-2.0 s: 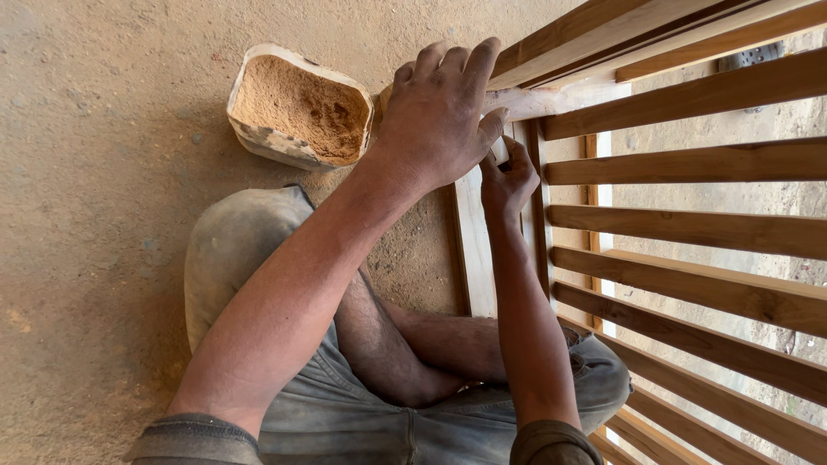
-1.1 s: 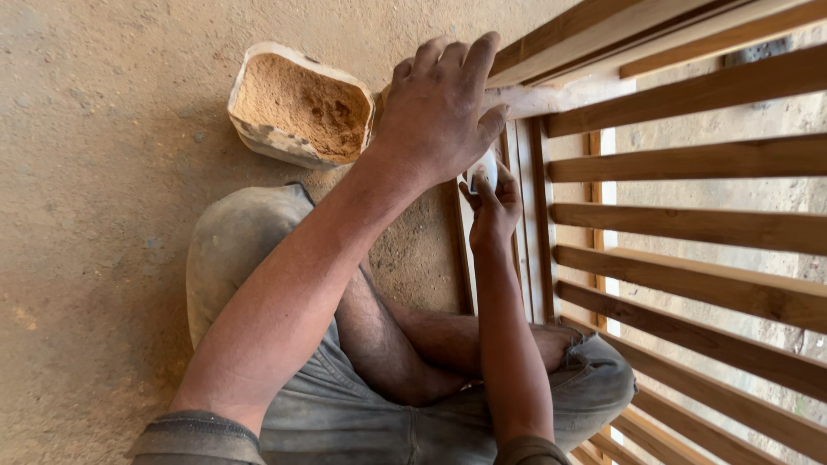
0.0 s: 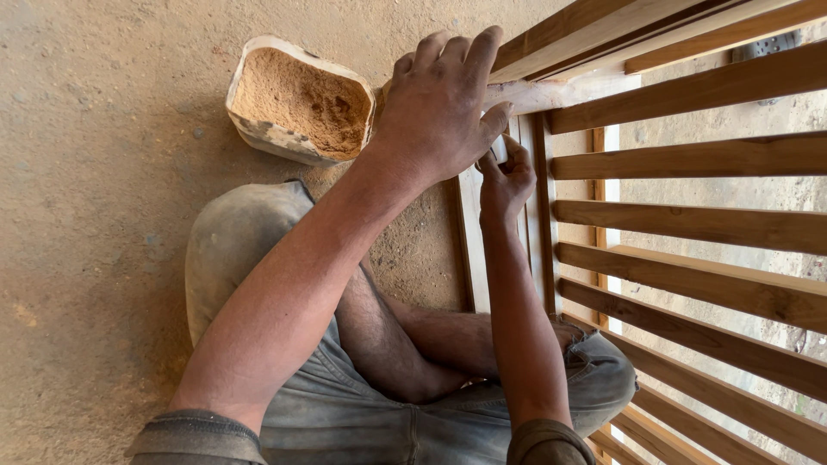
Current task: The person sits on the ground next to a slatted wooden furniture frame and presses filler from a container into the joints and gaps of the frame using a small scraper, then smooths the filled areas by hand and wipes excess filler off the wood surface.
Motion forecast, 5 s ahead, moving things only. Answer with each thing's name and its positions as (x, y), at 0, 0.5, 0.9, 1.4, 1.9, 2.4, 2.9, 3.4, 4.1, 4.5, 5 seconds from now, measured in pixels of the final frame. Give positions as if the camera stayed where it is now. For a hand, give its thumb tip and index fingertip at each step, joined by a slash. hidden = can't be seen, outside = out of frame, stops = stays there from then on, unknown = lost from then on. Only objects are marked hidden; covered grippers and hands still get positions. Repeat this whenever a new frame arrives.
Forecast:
small white glue bottle: (498, 149) (497, 148) (496, 153) (498, 147) (497, 146) (497, 148) (426, 210) (427, 219) stops
left hand: (502, 115)/(489, 32) (499, 112)/(488, 31) (498, 113)/(487, 33) (500, 114)/(489, 32) (500, 114)/(489, 34) (498, 116)/(487, 34) (508, 83)/outside outside outside outside outside
right hand: (483, 144)/(501, 136) (478, 147)/(500, 135) (485, 156)/(499, 147) (481, 144)/(499, 133) (481, 142)/(497, 134) (484, 149)/(497, 139) (415, 216)/(430, 199) (460, 243)/(468, 202) (338, 153)/(344, 160) (355, 142)/(354, 140) (500, 113)/(501, 101)

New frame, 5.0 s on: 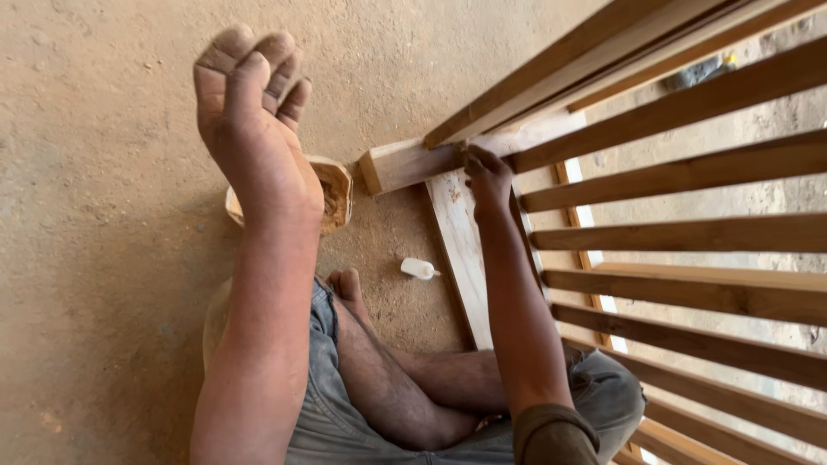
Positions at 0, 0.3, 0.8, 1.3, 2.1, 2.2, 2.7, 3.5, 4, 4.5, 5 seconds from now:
left hand: (259, 57)/(246, 33) (263, 64)/(247, 35) (265, 64)/(254, 35) (272, 65)/(259, 39) (291, 66)/(282, 43) (289, 69)/(279, 43) (308, 78)/(299, 49) (356, 93)/(343, 70) (358, 90)/(346, 70) (359, 89)/(347, 63) (365, 86)/(354, 65)
right hand: (470, 161)/(469, 150) (450, 176)/(478, 149) (437, 166)/(469, 144) (447, 162)/(466, 143) (439, 174)/(452, 145) (409, 196)/(401, 172) (482, 259)/(495, 255) (462, 248)/(489, 226) (429, 161)/(459, 140) (446, 170)/(477, 144) (446, 167)/(475, 139)

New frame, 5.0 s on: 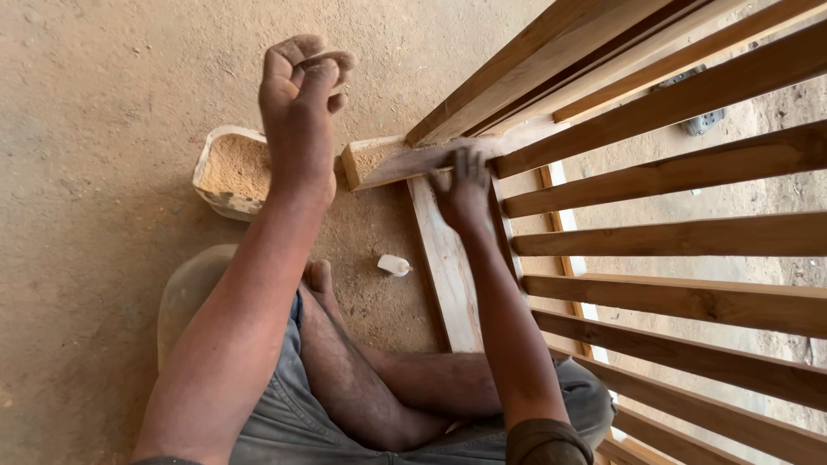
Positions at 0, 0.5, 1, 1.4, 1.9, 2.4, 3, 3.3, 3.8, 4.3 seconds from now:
left hand: (330, 64)/(322, 44) (324, 59)/(319, 44) (334, 68)/(328, 45) (327, 64)/(321, 44) (352, 88)/(345, 63) (516, 313)/(514, 293) (487, 254)/(480, 257) (452, 237)/(459, 185) (500, 280)/(503, 270) (504, 295)/(512, 280)
right hand: (429, 165)/(459, 139) (386, 181)/(402, 150) (390, 189)/(391, 148) (436, 221)/(461, 234) (470, 271)/(466, 274) (510, 316)/(512, 293) (502, 323)/(507, 287) (516, 294)/(510, 298) (521, 308)/(516, 308) (515, 306)/(504, 287)

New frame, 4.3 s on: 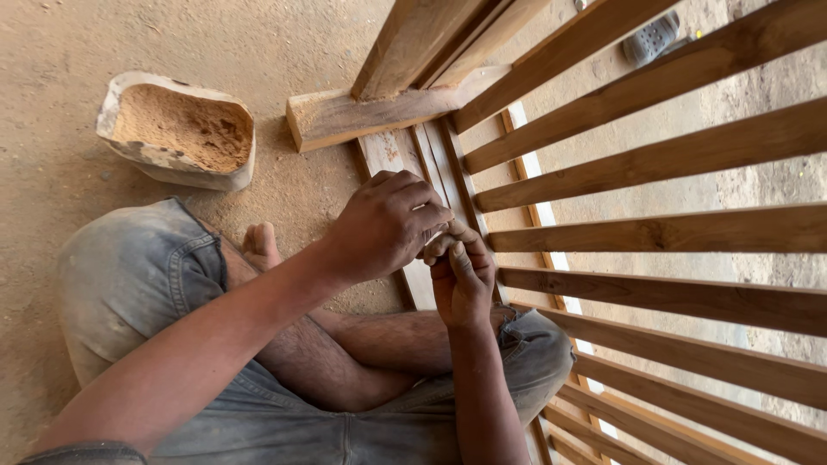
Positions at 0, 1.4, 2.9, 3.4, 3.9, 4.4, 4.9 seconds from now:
small white glue bottle: hidden (351, 226) (383, 131) (381, 132) (378, 131) stops
left hand: (443, 231)/(449, 214) outside (219, 15)/outside (218, 16)/outside (218, 18)/outside stops
right hand: (459, 245)/(447, 226) (348, 242)/(362, 220) (384, 145)/(402, 140) (383, 146)/(401, 141) (379, 144)/(398, 139) stops

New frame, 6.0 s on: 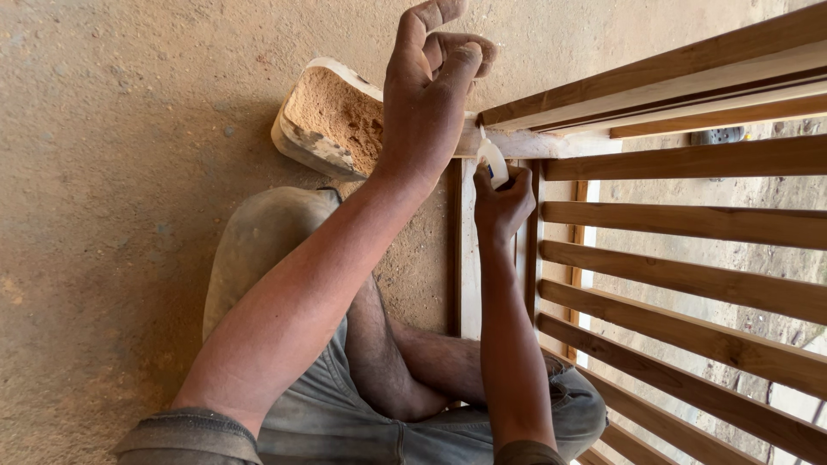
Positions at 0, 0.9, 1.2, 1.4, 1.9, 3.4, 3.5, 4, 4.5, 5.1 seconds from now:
small white glue bottle: (492, 161) (495, 180) (494, 182) (495, 173) (502, 170) (513, 169) (515, 170) (528, 174) (520, 174) (517, 173)
left hand: (469, 49)/(458, 6) (465, 57)/(457, 13) (471, 55)/(462, 16) (467, 61)/(460, 23) (468, 64)/(464, 24) (471, 67)/(464, 29) (469, 69)/(463, 31) stops
right hand: (480, 170)/(501, 176) (485, 185)/(497, 190) (485, 190)/(497, 195) (486, 179)/(501, 181) (494, 177)/(509, 179) (509, 179)/(522, 175) (511, 179)/(524, 177) (522, 180)/(533, 182) (513, 178)/(526, 184) (510, 177)/(523, 184)

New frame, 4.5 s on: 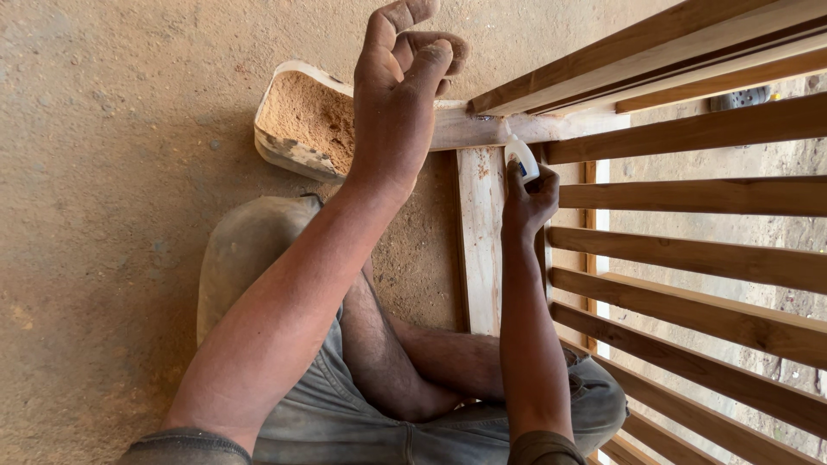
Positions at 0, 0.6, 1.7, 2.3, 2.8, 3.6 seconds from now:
left hand: (441, 51)/(434, 11) (441, 51)/(434, 13) (440, 54)/(433, 16) (441, 53)/(438, 19) (443, 53)/(438, 28) (442, 52)/(439, 40)

